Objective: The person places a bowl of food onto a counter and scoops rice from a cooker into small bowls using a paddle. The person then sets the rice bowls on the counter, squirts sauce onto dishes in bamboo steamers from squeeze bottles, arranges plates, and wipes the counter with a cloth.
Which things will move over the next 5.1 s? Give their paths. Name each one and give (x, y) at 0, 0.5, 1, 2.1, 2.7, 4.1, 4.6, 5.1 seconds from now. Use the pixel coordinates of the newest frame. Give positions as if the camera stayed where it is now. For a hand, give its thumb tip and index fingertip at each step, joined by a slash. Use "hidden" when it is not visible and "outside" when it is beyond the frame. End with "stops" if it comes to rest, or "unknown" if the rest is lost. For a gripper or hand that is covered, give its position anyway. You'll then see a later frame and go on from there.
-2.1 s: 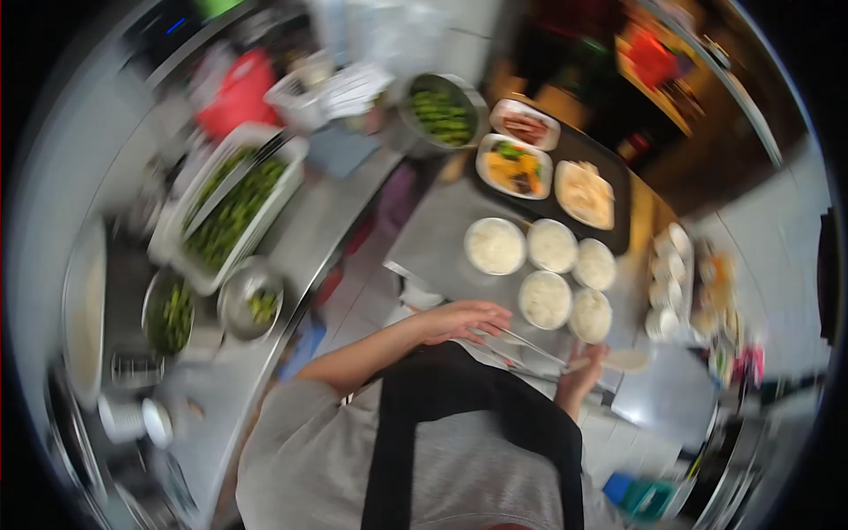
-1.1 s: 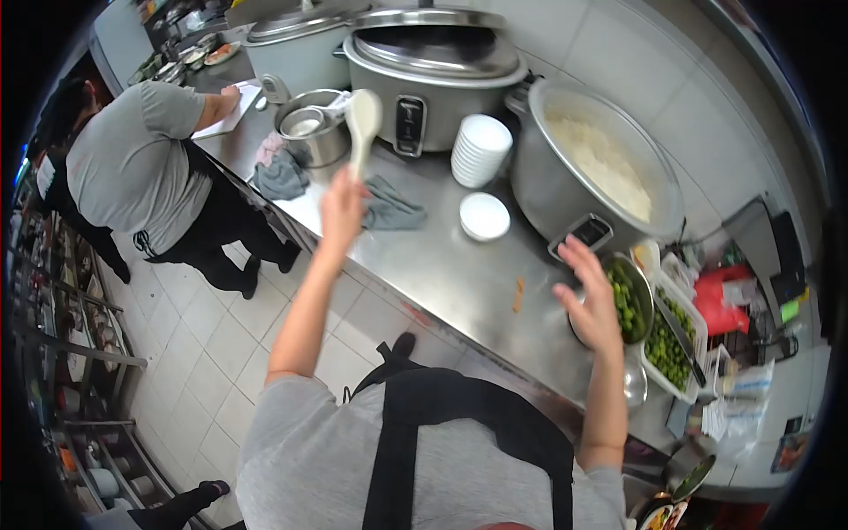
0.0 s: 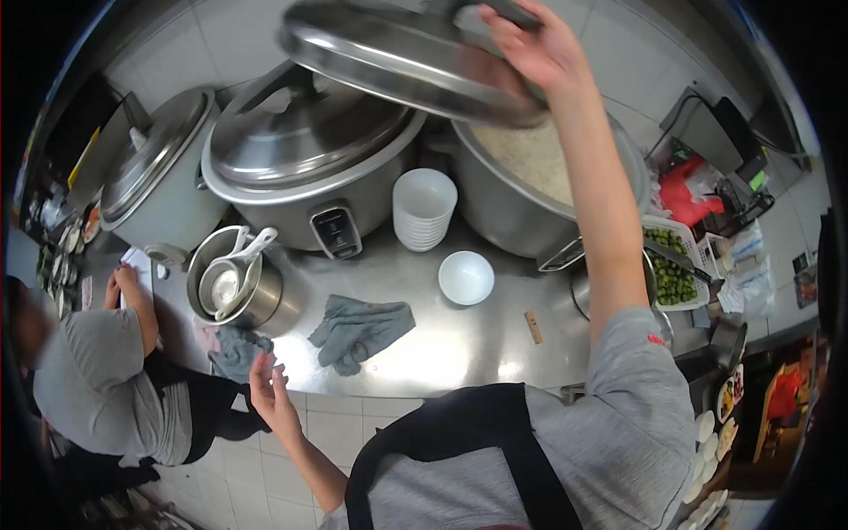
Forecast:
steel rice cooker lid: (413, 60) (556, 136) (571, 136) stops
small white sauce dish: hidden hidden (719, 529) (708, 527) (715, 503) (692, 501) stops
large brown sauce squeeze bottle: hidden hidden hidden (726, 513) (726, 513) hidden (693, 526) (682, 527)
left hand: (277, 366)/(263, 348) (389, 300)/(384, 277) (622, 366)/(637, 375) (727, 479)/(722, 483) (731, 502)/(740, 489) unknown
right hand: (517, 2)/(489, 1) (618, 122)/(609, 107) (603, 422)/(632, 399) (688, 529)/outside (693, 505)/(700, 503) (720, 527)/outside (699, 520)/(708, 522) (687, 522)/(694, 522)

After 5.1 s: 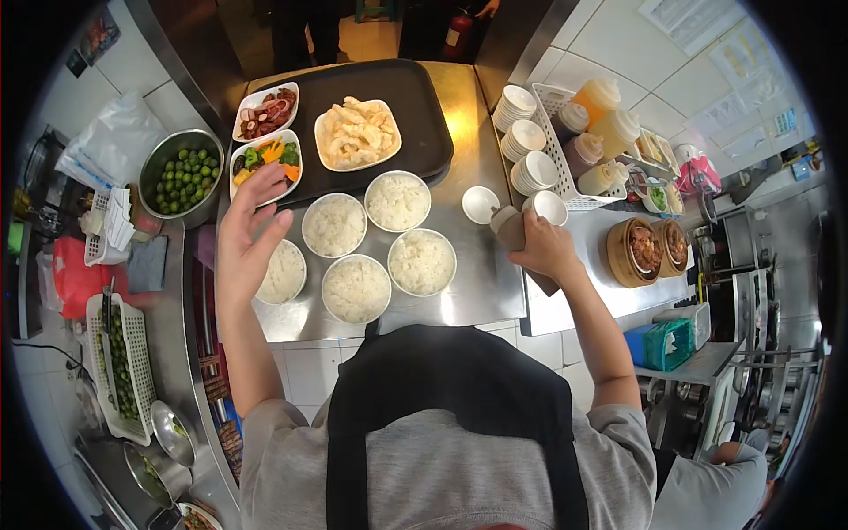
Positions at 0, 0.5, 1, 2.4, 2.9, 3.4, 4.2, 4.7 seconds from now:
large brown sauce squeeze bottle: (527, 248) (537, 236) (531, 254) (562, 93) stops
bamboo steamer of chicken feet: (636, 252) (636, 252) (636, 252) (636, 252) (636, 252) (636, 252) (622, 264) (586, 275)
bamboo steamer of chicken feet: (672, 246) (672, 246) (672, 246) (672, 246) (672, 246) (672, 246) (653, 256) (632, 263)
left hand: (292, 210)/(276, 161) (267, 220)/(250, 176) (256, 223)/(237, 180) (210, 309)/(198, 305) (549, 335)/(531, 313) (606, 312)/(610, 257) (617, 292)/(618, 277) (582, 317)/(579, 297)
right hand: (515, 252)/(533, 216) (528, 247)/(534, 214) (519, 258)/(534, 225) (570, 50)/(599, 32) (597, 300)/(584, 211) (586, 337)/(596, 297) (665, 272)/(670, 259) (670, 206)/(669, 203)

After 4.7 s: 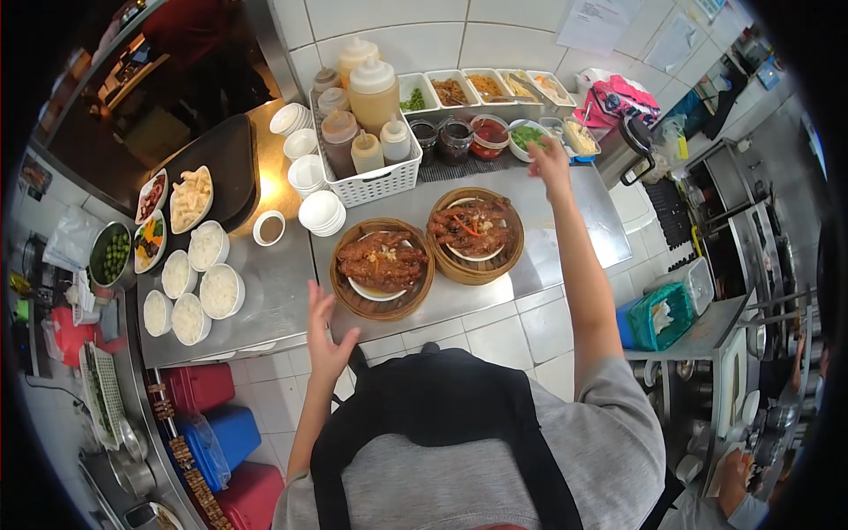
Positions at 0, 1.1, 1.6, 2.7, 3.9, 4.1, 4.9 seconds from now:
metal spoon: hidden (491, 205) (511, 202) (506, 158) (509, 136) (509, 132) (467, 127)
left hand: (357, 322)/(340, 298) (309, 370)/(309, 372) (311, 378)/(311, 380) (295, 381)/(296, 382) (294, 391)/(296, 390) (297, 397)/(298, 397) (299, 399)/(298, 398)
right hand: (527, 141)/(534, 140) (527, 183)/(518, 189) (544, 205)/(533, 205) (545, 160)/(533, 158) (536, 158)/(516, 152) (521, 120)/(517, 119) (482, 110)/(475, 115)

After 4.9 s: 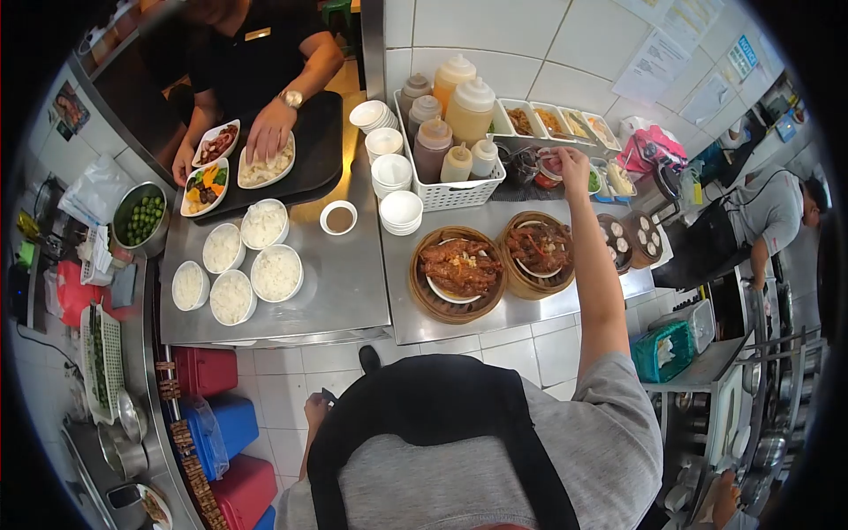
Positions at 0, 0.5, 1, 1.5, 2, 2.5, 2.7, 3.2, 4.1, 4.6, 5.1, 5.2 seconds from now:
metal spoon: (541, 158) (561, 172) (575, 217) (530, 155) (549, 162) (492, 242) (495, 254) (565, 181) hidden hidden hidden hidden
left hand: (326, 395)/(325, 394) (325, 384)/(326, 384) (329, 384)/(333, 379) (331, 397)/(332, 395) (329, 391)/(331, 390) (335, 392)/(337, 386) (341, 387)/(342, 386) (366, 394)/(364, 398) outside (260, 382)/(261, 337) (417, 367)/(414, 348) (409, 362)/(404, 341)
right hand: (557, 145)/(549, 149) (585, 171)/(577, 167) (605, 222)/(595, 217) (538, 146)/(535, 151) (574, 158)/(566, 157) (535, 230)/(522, 230) (532, 242)/(520, 240) (589, 155)/(580, 152) (676, 223)/(665, 185) (590, 294)/(575, 275) (519, 282)/(497, 255) (523, 234)/(508, 207)

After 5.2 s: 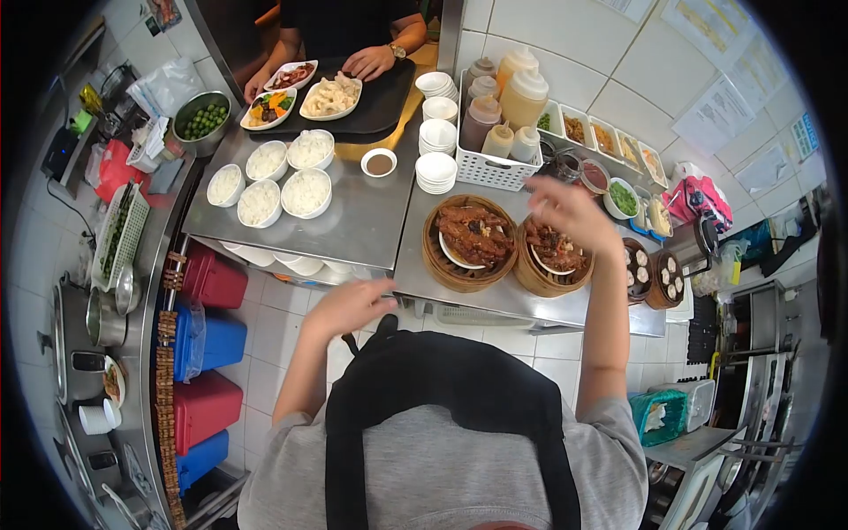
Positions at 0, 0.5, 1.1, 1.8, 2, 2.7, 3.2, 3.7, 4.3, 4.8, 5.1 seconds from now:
small dark sauce squeeze bottle: (497, 140) (497, 140) (503, 141) (437, 100) (406, 179) (399, 225) (485, 233) (507, 219) (521, 123) (497, 142) (497, 142)
small reddish sauce squeeze bottle: (525, 143) (525, 143) (525, 143) (582, 138) (590, 206) (561, 262) (612, 276) (610, 280) (669, 306) (663, 289) (676, 298)
left hand: (393, 299)/(396, 281) (416, 184)/(419, 172) (510, 156)/(488, 136) (451, 90)/(433, 71) (435, 174)/(425, 140) (429, 243)/(423, 208) (511, 254)/(502, 220) (538, 247)/(537, 210) (549, 131)/(536, 99) (502, 153)/(496, 115) (425, 169)/(417, 133)
right hand: (536, 207)/(528, 179) (535, 170)/(537, 150) (546, 165)/(562, 148) (588, 128)/(606, 120) (583, 198)/(593, 179) (531, 271)/(546, 244) (595, 282)/(611, 261) (592, 283)/(611, 266) (656, 302)/(671, 293) (645, 288)/(658, 275) (658, 294)/(671, 281)

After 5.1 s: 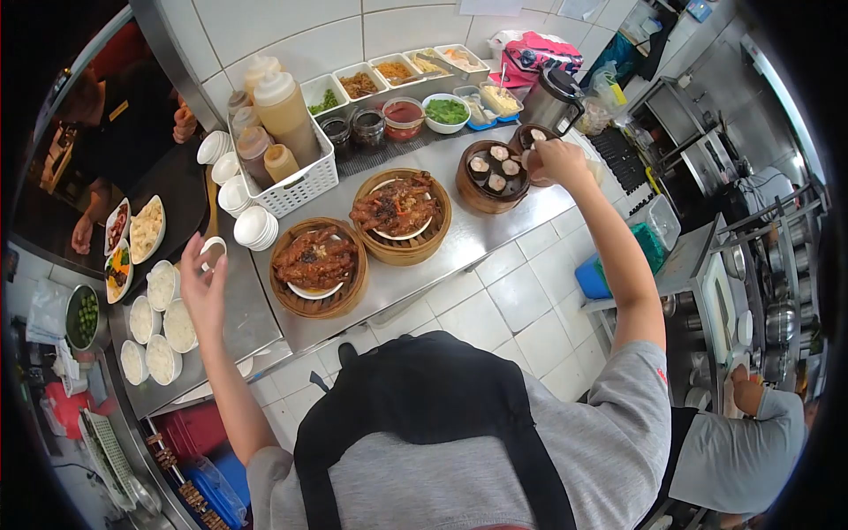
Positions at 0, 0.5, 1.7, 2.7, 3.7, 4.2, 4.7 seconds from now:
small reddish sauce squeeze bottle: (559, 166) (589, 160) (450, 60) (305, 141) stops
round white plate: hidden hidden hidden hidden (477, 302) (288, 367) (247, 349)
left hand: (225, 252)/(199, 227) (193, 311)/(173, 294) (205, 337)/(181, 320) (229, 396)/(217, 378) (282, 380)/(276, 358) (258, 383)/(257, 360) (224, 368)/(231, 354)
right hand: (537, 175)/(542, 154) (564, 163)/(572, 146) (437, 53)/(458, 21) (463, 242)/(465, 240) (498, 311)/(514, 303) (354, 327)/(371, 304) (338, 277)/(345, 252)

